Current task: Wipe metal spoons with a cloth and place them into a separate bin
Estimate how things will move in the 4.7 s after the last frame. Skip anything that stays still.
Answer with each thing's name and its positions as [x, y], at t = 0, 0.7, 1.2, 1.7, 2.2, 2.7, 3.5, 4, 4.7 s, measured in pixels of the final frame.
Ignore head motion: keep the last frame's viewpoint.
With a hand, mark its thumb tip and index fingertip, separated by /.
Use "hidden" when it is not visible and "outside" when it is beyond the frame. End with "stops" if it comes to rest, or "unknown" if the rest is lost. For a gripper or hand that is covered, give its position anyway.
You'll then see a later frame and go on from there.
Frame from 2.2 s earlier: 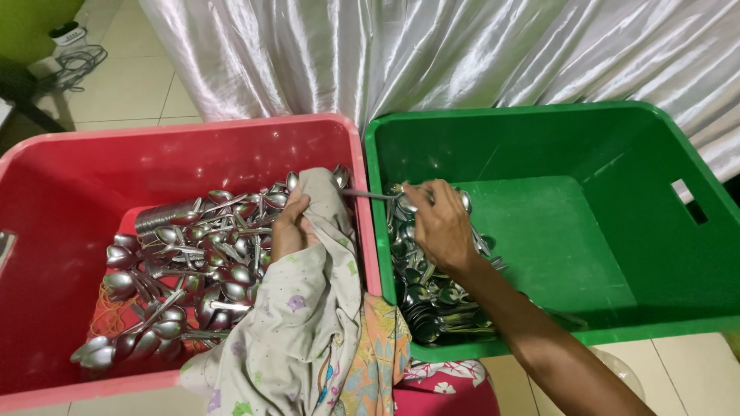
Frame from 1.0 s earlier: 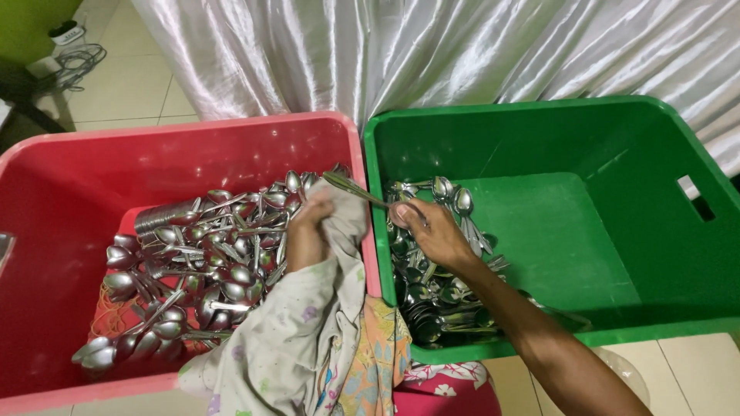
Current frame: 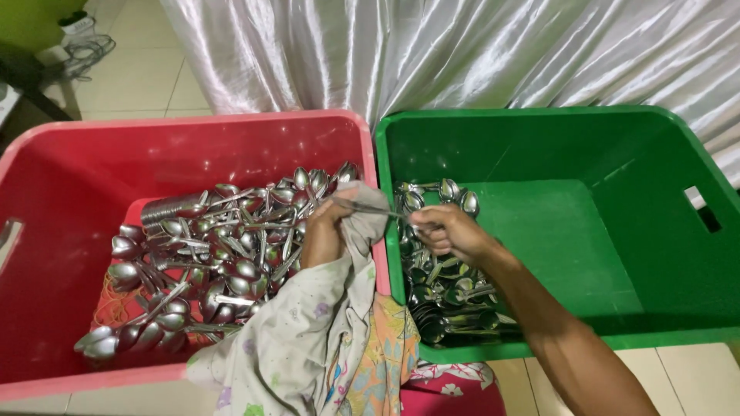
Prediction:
metal spoon: [384, 213] [351, 161] hidden hidden hidden hidden hidden hidden hidden
metal spoon: hidden hidden hidden hidden [384, 201] [388, 206] [394, 203] [392, 207] [399, 205]
left hand: [351, 210]/[356, 202] [356, 217]/[357, 197] [351, 217]/[351, 198] [349, 217]/[351, 198] [355, 213]/[357, 197] [336, 210]/[335, 202] [328, 210]/[328, 188] [356, 212]/[355, 189] [326, 207]/[321, 182]
right hand: [415, 210]/[425, 228] [377, 150]/[377, 164] [436, 233]/[444, 241] [439, 236]/[441, 242] [408, 210]/[397, 204] [405, 215]/[394, 205] [410, 213]/[399, 212] [413, 214]/[403, 222] [422, 212]/[413, 221]

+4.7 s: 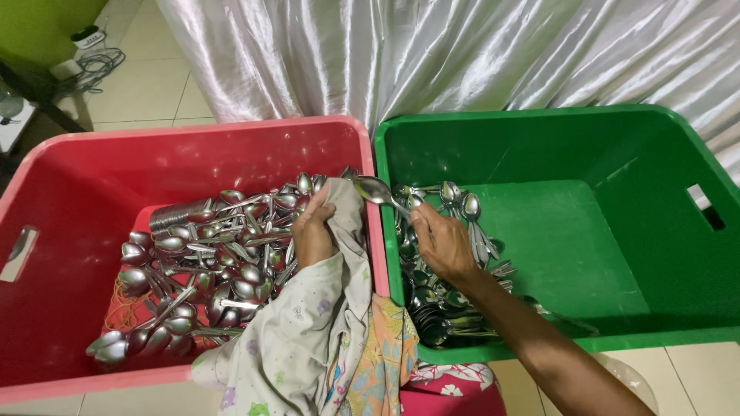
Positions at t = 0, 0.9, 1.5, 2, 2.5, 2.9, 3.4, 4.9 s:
white floral cloth: [310, 310] [317, 321] [320, 321] [316, 325] [322, 320] [318, 317] [303, 310] [308, 314]
metal spoon: [398, 207] [409, 195] [401, 210] [416, 232] [406, 182] [379, 190] [389, 210] [388, 204]
left hand: [326, 210]/[321, 186] [388, 223]/[397, 201] [385, 222]/[393, 200] [390, 237]/[408, 220] [377, 222]/[382, 205] [369, 218]/[373, 201] [322, 207]/[324, 189] [336, 208]/[339, 199]
right hand: [421, 213]/[412, 222] [416, 208]/[405, 199] [407, 214]/[401, 208] [418, 188]/[415, 193] [421, 206]/[418, 193] [413, 214]/[408, 205] [424, 220]/[419, 224] [427, 210]/[418, 209]

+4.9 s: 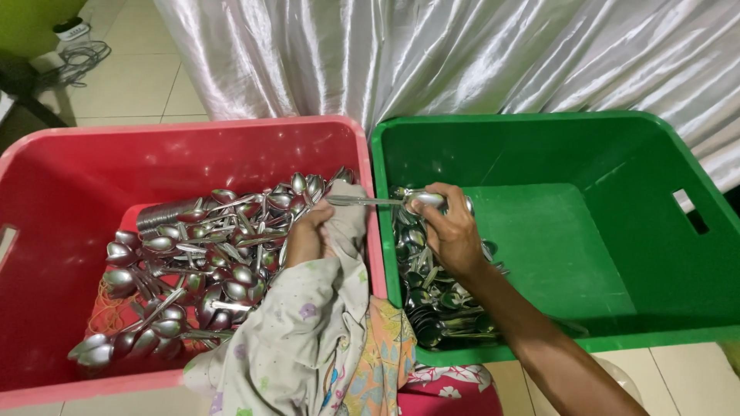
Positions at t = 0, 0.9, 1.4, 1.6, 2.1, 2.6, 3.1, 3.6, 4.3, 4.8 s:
white floral cloth: [303, 312] [303, 308] [312, 320] [308, 324] [319, 300] [319, 292] [319, 301] [320, 293] [306, 290] [313, 290]
metal spoon: [385, 202] [399, 191] [354, 153] hidden hidden hidden hidden hidden hidden hidden
metal spoon: hidden hidden hidden hidden hidden hidden [472, 171] [398, 186] [403, 194] [407, 194]
left hand: [333, 206]/[336, 197] [315, 206]/[321, 189] [370, 220]/[369, 209] [353, 227]/[363, 210] [355, 195]/[365, 168] [368, 189]/[372, 173] [375, 190]/[377, 184] [371, 185]/[362, 169] [348, 178]/[344, 172] [355, 184]/[353, 177]
right hand: [424, 209]/[416, 208] [442, 200]/[428, 202] [385, 178]/[380, 167] [373, 169]/[373, 133] [431, 269]/[439, 271] [434, 279]/[441, 273] [489, 194]/[477, 194] [413, 195]/[410, 205] [418, 200]/[414, 208] [418, 202]/[416, 212]

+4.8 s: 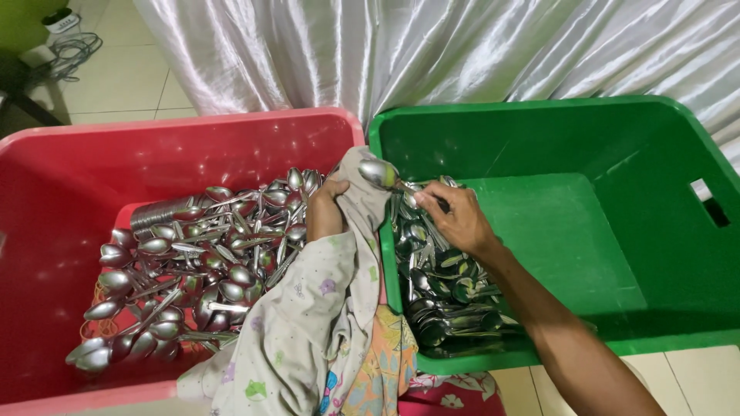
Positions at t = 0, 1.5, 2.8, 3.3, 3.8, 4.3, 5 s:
white floral cloth: [310, 291] [319, 295] [317, 294] [319, 297] [322, 299] stops
metal spoon: [407, 188] [415, 175] [408, 192] [453, 167] [423, 177] [397, 188] [389, 170]
left hand: [351, 180]/[350, 171] [358, 183]/[354, 166] [355, 188]/[359, 162] [369, 192]/[376, 167] [379, 198]/[386, 175] [368, 193]/[368, 173] [390, 207]/[399, 184]
right hand: [419, 197]/[417, 207] [433, 192]/[416, 168] [427, 202]/[404, 188] [450, 175]/[450, 167] [431, 189]/[432, 164] [410, 195]/[435, 214] [419, 202]/[410, 163]

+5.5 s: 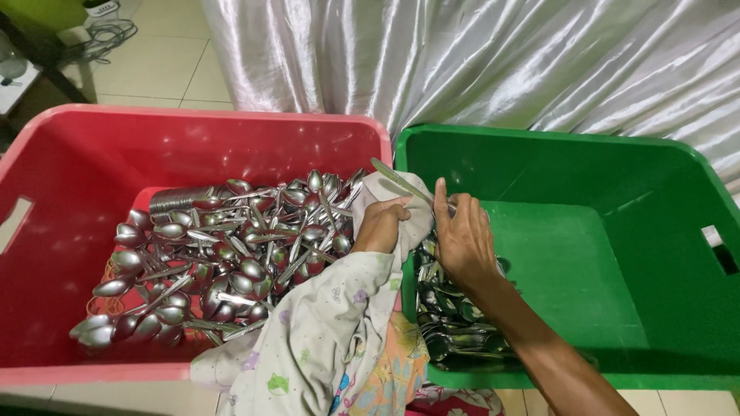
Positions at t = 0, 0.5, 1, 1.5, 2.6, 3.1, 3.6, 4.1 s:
white floral cloth: [338, 300] [341, 298] [329, 294] [321, 326] [331, 303] [326, 301] [336, 307] [335, 305]
metal spoon: [414, 191] [423, 185] [423, 193] [318, 166] hidden hidden hidden hidden
metal spoon: hidden hidden hidden hidden hidden [445, 259] [438, 177] [437, 201]
left hand: [406, 217]/[414, 203] [408, 209]/[412, 192] [370, 190]/[368, 170] [389, 215]/[398, 200] [390, 207]/[390, 187] [389, 202]/[385, 185] [414, 215]/[421, 195] [410, 219]/[422, 202]
right hand: [448, 223]/[440, 179] [450, 221]/[442, 182] [462, 221]/[445, 186] [372, 183]/[354, 124] [421, 314]/[422, 323] [474, 297]/[467, 309] [432, 239]/[429, 247] [455, 205]/[442, 187]

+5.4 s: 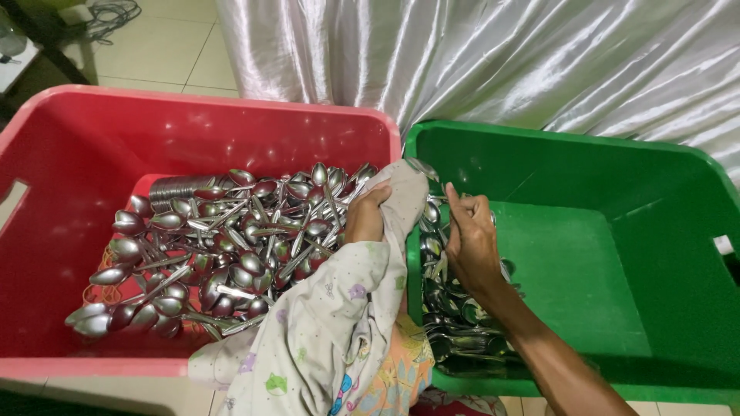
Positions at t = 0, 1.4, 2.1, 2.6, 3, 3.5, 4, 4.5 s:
white floral cloth: [338, 296] [328, 290] [332, 297] [325, 292] [342, 302] [339, 307] stops
metal spoon: [443, 188] [449, 191] [453, 197] [445, 197] [430, 210] [438, 202] [442, 216] [461, 222]
left hand: [392, 189]/[396, 178] [370, 190]/[372, 185] [392, 201]/[390, 197] [357, 185]/[358, 177] [379, 181]/[390, 160] [417, 207]/[437, 199] [425, 220]/[442, 214] [439, 231]/[458, 226]
right hand: [455, 212]/[447, 183] [463, 217]/[451, 185] [458, 214]/[447, 196] [460, 219]/[446, 199] [445, 224]/[435, 216] [447, 217]/[443, 213] [442, 224]/[451, 186] [464, 186]/[463, 203]

